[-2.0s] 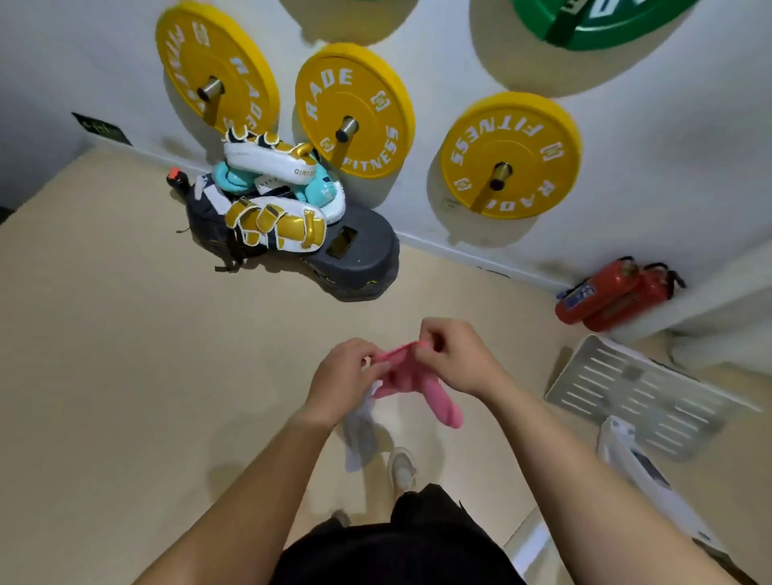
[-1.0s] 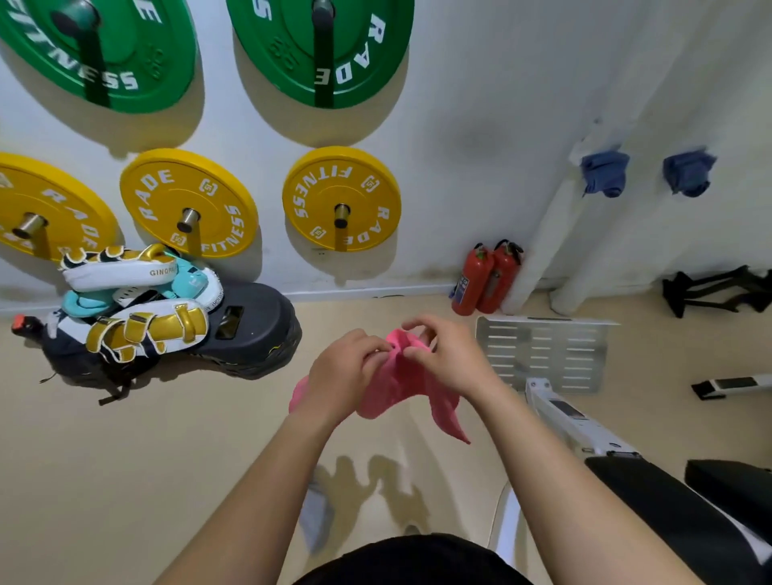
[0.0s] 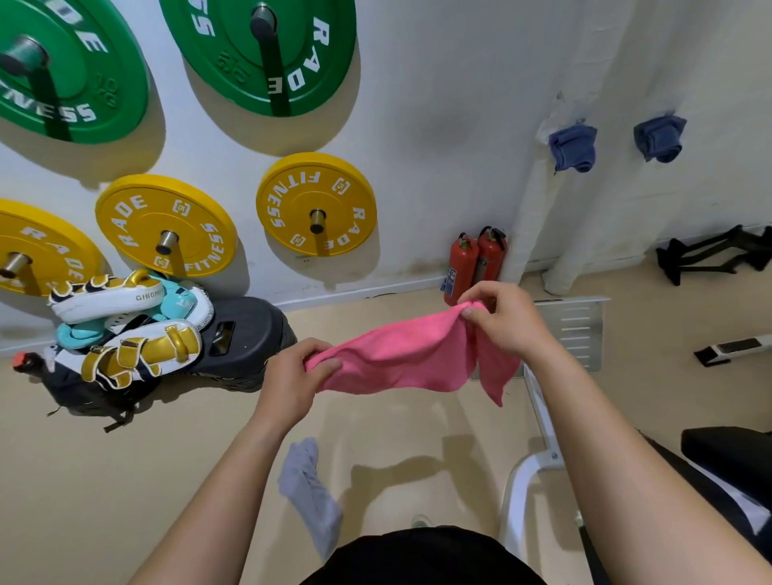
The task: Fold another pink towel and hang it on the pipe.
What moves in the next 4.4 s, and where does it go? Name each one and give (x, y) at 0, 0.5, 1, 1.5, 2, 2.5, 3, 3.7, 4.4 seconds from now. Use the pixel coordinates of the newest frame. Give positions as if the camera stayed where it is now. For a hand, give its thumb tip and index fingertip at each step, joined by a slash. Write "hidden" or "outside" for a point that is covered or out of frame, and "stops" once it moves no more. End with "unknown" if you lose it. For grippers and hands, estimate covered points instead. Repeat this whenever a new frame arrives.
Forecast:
pink towel: (416, 356) (407, 405) (410, 364) (433, 395) (413, 383) (417, 391) (435, 373) (430, 354) (409, 367)
left hand: (338, 362)/(337, 359) (394, 349)/(398, 346) (373, 344)/(369, 333) (404, 361)/(416, 346) (413, 350)/(410, 352) (417, 344)/(413, 363) (415, 347)/(413, 345) (339, 377)/(345, 371) (330, 344)/(334, 349)
right hand: (463, 310)/(459, 306) (406, 348)/(412, 330) (446, 341)/(449, 342) (425, 350)/(420, 345) (425, 348)/(417, 343) (427, 342)/(418, 344) (430, 317)/(424, 324) (487, 283)/(479, 288) (492, 310)/(483, 317)

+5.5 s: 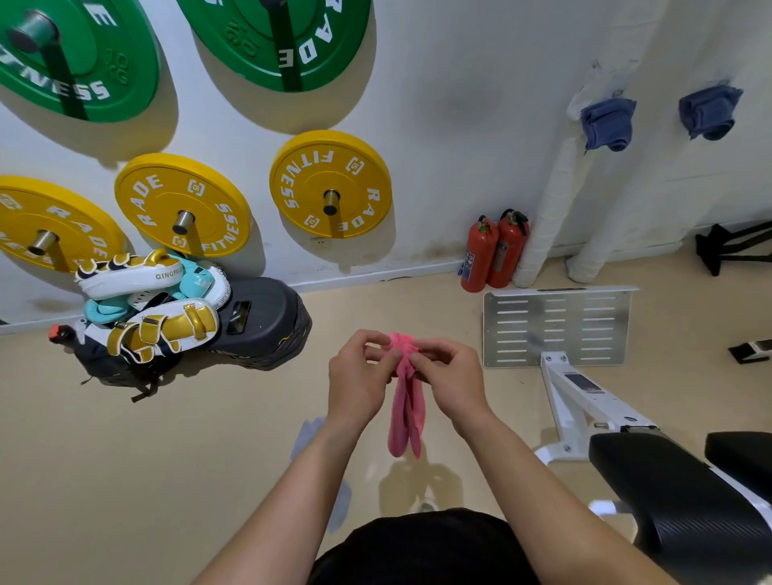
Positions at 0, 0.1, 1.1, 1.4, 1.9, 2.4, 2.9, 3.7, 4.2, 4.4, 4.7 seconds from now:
pink towel: (407, 398) (399, 392) (395, 387) (416, 359) (411, 347) (401, 360) (400, 348) (388, 345) (395, 335) (397, 331) (382, 325)
left hand: (398, 351)/(391, 347) (396, 349)/(391, 346) (391, 342)/(392, 341) (381, 334)/(374, 339) (377, 351)/(373, 341) (360, 334)/(352, 332) (349, 351)/(356, 344) (366, 305)/(362, 308) (384, 322)/(378, 308) (382, 316)/(378, 317) (388, 318)/(378, 315)
right hand: (410, 357)/(406, 346) (408, 359)/(405, 350) (398, 344)/(398, 338) (412, 316)/(406, 309) (412, 306)/(406, 299) (410, 315)/(404, 314) (425, 310)/(411, 309) (427, 303)/(418, 304) (405, 301)/(406, 300) (405, 303)/(402, 296) (380, 268)/(392, 273)

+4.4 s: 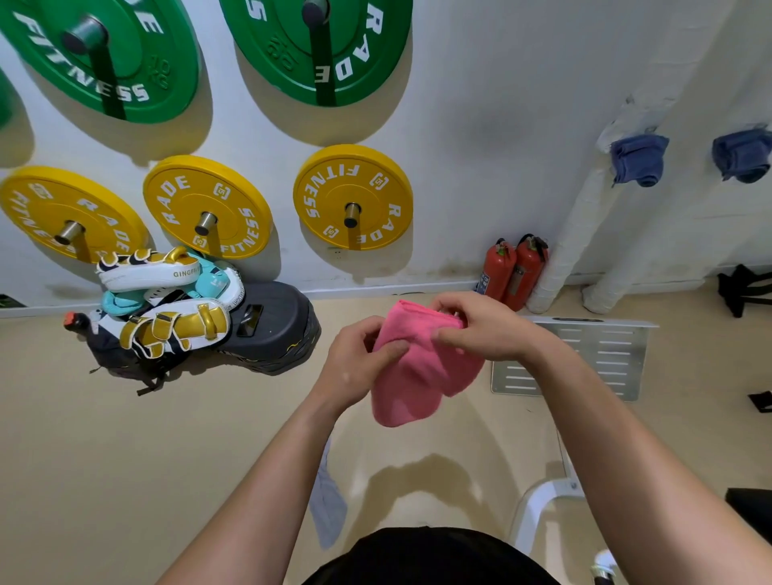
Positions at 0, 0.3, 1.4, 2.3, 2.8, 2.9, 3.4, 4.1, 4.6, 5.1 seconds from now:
pink towel: (419, 362) (404, 355) (408, 357) (415, 352) (433, 333) (447, 318) (556, 216) outside outside outside
left hand: (404, 345)/(400, 346) (410, 347)/(400, 343) (319, 318)/(312, 334) (421, 326)/(417, 321) (418, 286)/(417, 293) (418, 272)/(414, 287) (537, 165)/(526, 183) outside outside outside
right hand: (429, 334)/(427, 327) (407, 298)/(420, 304) (496, 306)/(494, 323) (424, 359)/(402, 340) (456, 338)/(463, 333) (473, 306)/(474, 295) (607, 178)/(602, 194) outside outside outside

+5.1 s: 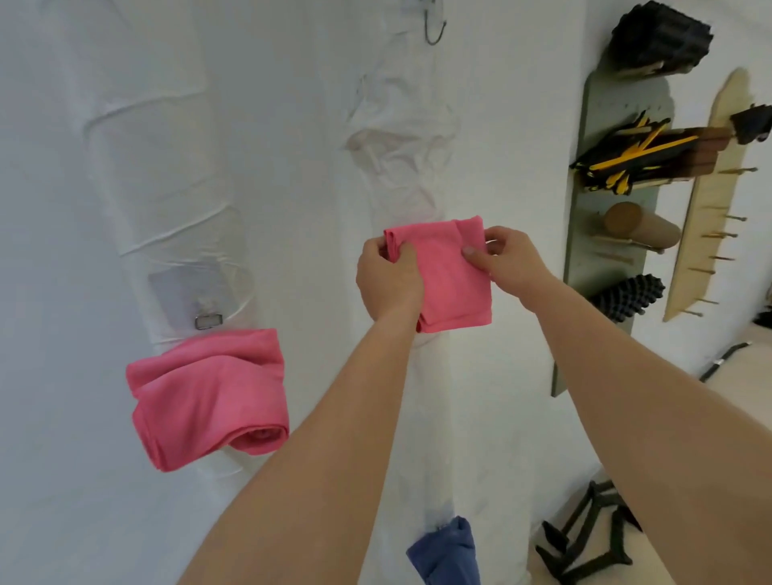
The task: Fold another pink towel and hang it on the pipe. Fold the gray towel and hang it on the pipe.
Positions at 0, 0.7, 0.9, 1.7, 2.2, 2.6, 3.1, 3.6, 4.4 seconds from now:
pink towel: (444, 275) (440, 303) (447, 303) (457, 312) (448, 309) (455, 307) (411, 337) (411, 337) hidden
left hand: (402, 242)/(396, 241) (405, 302)/(386, 296) (403, 294)/(417, 289) (441, 294)/(434, 272) (429, 307)/(431, 281) (440, 301)/(441, 273) (333, 304)/(316, 260) unknown
right hand: (463, 250)/(469, 244) (468, 264)/(465, 265) (461, 255)/(485, 291) (454, 303)/(444, 288) (457, 319)/(446, 278) (478, 296)/(453, 263) (394, 315)/(387, 271) unknown

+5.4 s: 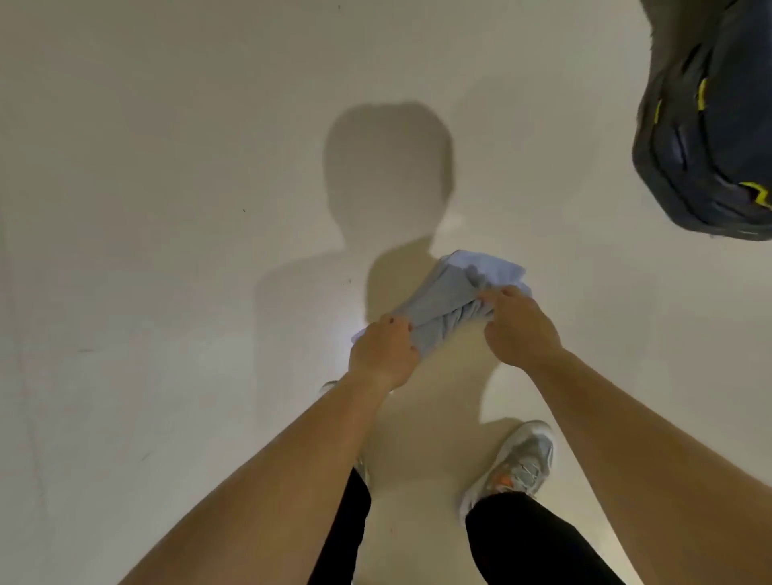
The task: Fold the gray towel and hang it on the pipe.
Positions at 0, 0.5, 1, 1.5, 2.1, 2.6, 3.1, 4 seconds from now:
gray towel: (444, 304) (445, 315) (521, 364) hidden hidden hidden hidden hidden
left hand: (410, 341)/(407, 325) (407, 323)/(411, 319) (411, 346)/(430, 348) unknown
right hand: (498, 320)/(480, 291) (462, 305)/(456, 307) (603, 359)/(615, 389) unknown

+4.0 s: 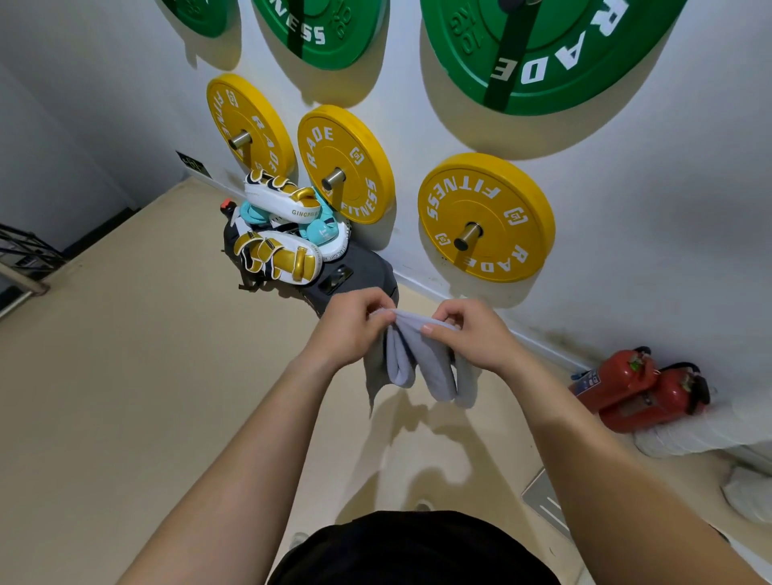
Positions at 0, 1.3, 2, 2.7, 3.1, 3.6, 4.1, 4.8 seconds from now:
gray towel: (419, 356) (403, 368) (430, 392) (410, 394) (414, 397) (418, 385) (430, 375) (417, 353)
left hand: (390, 313)/(393, 315) (380, 325)/(386, 332) (399, 359)/(412, 346) (407, 356)/(403, 362) (411, 358)/(403, 367) (408, 345)/(405, 331) (395, 351)/(402, 344) (308, 370)/(320, 363)
right hand: (422, 328)/(433, 335) (469, 341)/(472, 345) (421, 341)/(417, 339) (418, 351)/(409, 348) (416, 362)/(410, 352) (419, 332)/(411, 339) (422, 314)/(415, 318) (473, 279)/(467, 284)

